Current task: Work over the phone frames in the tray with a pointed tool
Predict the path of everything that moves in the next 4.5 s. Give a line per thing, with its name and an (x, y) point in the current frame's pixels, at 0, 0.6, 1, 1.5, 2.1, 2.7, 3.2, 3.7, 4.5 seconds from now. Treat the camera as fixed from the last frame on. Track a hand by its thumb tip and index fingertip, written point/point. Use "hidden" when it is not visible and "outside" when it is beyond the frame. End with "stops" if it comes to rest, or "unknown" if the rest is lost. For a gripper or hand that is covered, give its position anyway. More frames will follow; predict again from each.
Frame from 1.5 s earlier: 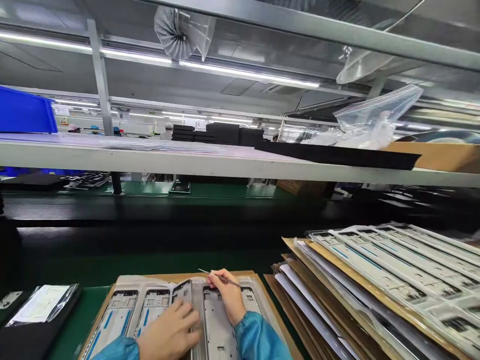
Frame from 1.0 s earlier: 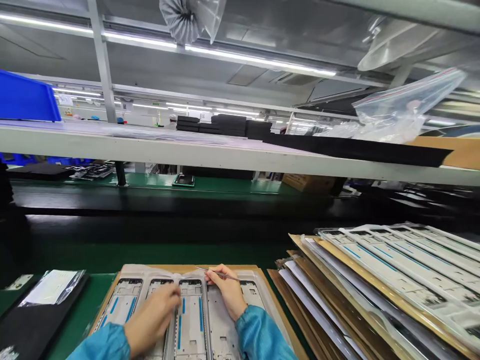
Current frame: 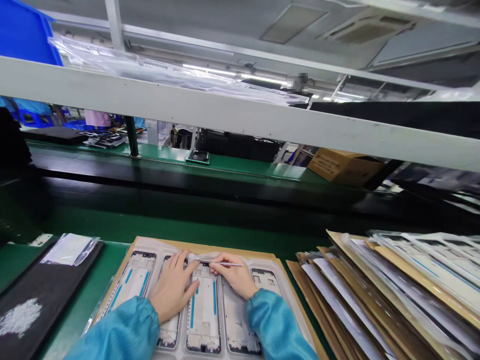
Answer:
metal tweezers: (224, 263) (223, 266) (226, 266) (222, 268) (221, 269) (220, 267) (231, 260) (216, 249) (216, 248)
left hand: (192, 280)/(198, 263) (191, 283)/(200, 262) (192, 283)/(199, 263) (189, 284)/(198, 266) (188, 282)/(197, 264) (190, 284)/(199, 263) (198, 284)/(196, 264) (158, 265)/(161, 245) (22, 328)/(27, 339)
right hand: (210, 264)/(212, 268) (210, 265)/(211, 269) (211, 265)/(213, 269) (210, 268)/(210, 270) (210, 269)/(209, 271) (209, 268)/(210, 270) (213, 259)/(214, 258) (203, 248)/(205, 244) (204, 247)/(205, 244)

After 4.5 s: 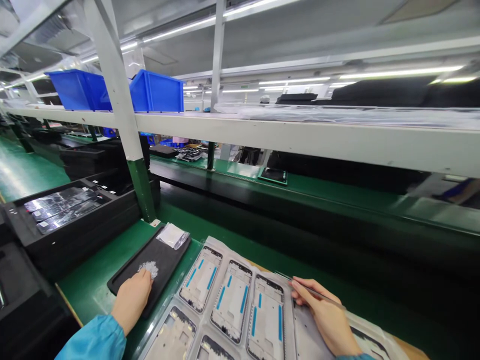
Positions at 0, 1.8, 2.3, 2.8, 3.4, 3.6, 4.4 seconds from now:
metal tweezers: (311, 292) hidden hidden hidden outside outside (360, 328)
phone frame with blue strips: (308, 337) (308, 337) (308, 337) (308, 337) (308, 350) (315, 337) outside
left hand: (148, 279)/(148, 289) outside outside (324, 349)/(318, 315) (323, 348)/outside (298, 324)/(308, 343) (296, 315)/(299, 300)

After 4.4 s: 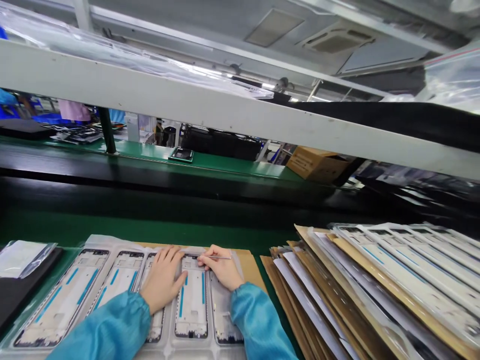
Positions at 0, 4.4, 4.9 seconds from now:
metal tweezers: (214, 257) hidden (261, 241)
left hand: (181, 270)/(184, 257) outside (171, 305)/(186, 290)

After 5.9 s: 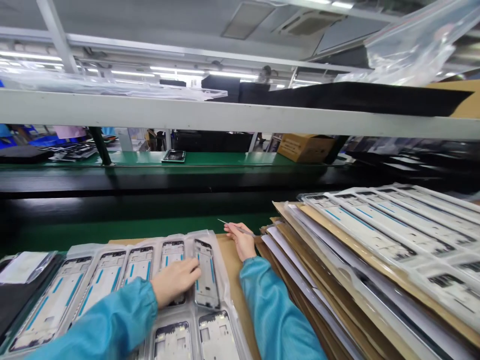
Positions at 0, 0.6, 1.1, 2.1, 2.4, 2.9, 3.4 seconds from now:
metal tweezers: (236, 228) (236, 229) (243, 246) (242, 253) (241, 254) (247, 252) (214, 230)
phone frame with blue strips: (205, 273) (209, 281) (216, 282) stops
left hand: (186, 273)/(193, 279) (208, 266)/(200, 251) (216, 266)/(216, 255) (217, 271)/(219, 256) (218, 272)/(218, 256) (222, 272)/(218, 256) (176, 263)/(176, 255)
right hand: (227, 224)/(229, 226) (224, 227)/(227, 226) (229, 243)/(234, 248) (227, 254)/(231, 260) (228, 254)/(234, 260) (231, 250)/(235, 252) (190, 231)/(196, 229)

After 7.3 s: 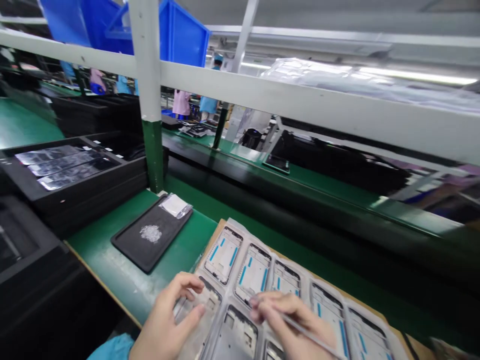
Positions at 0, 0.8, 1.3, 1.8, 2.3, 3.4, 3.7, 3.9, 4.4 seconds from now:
metal tweezers: (300, 329) (273, 290) (275, 287) (240, 301) (234, 308) (233, 310) (260, 288) stops
left hand: (200, 306)/(201, 290) (194, 333)/(202, 288) (183, 295)/(192, 274) (194, 291)/(204, 272) (192, 296)/(206, 281) (180, 299)/(203, 285) (186, 299)/(205, 285) (179, 280)/(193, 264) (140, 229)/(138, 235)
right hand: (259, 303)/(263, 320) (256, 279)/(252, 284) (261, 277)/(256, 283) (224, 288)/(224, 301) (220, 296)/(219, 308) (220, 297)/(218, 309) (241, 277)/(240, 284) stops

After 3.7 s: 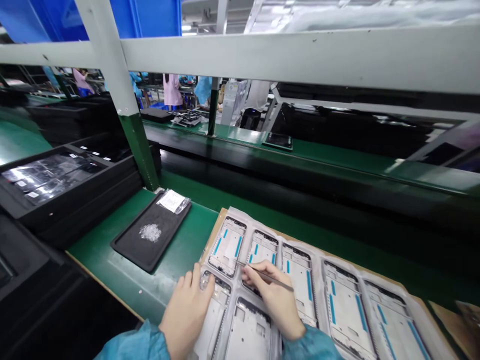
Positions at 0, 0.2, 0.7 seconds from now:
left hand: (192, 294)/(211, 277) (182, 276)/(196, 259) (139, 231)/(139, 236)

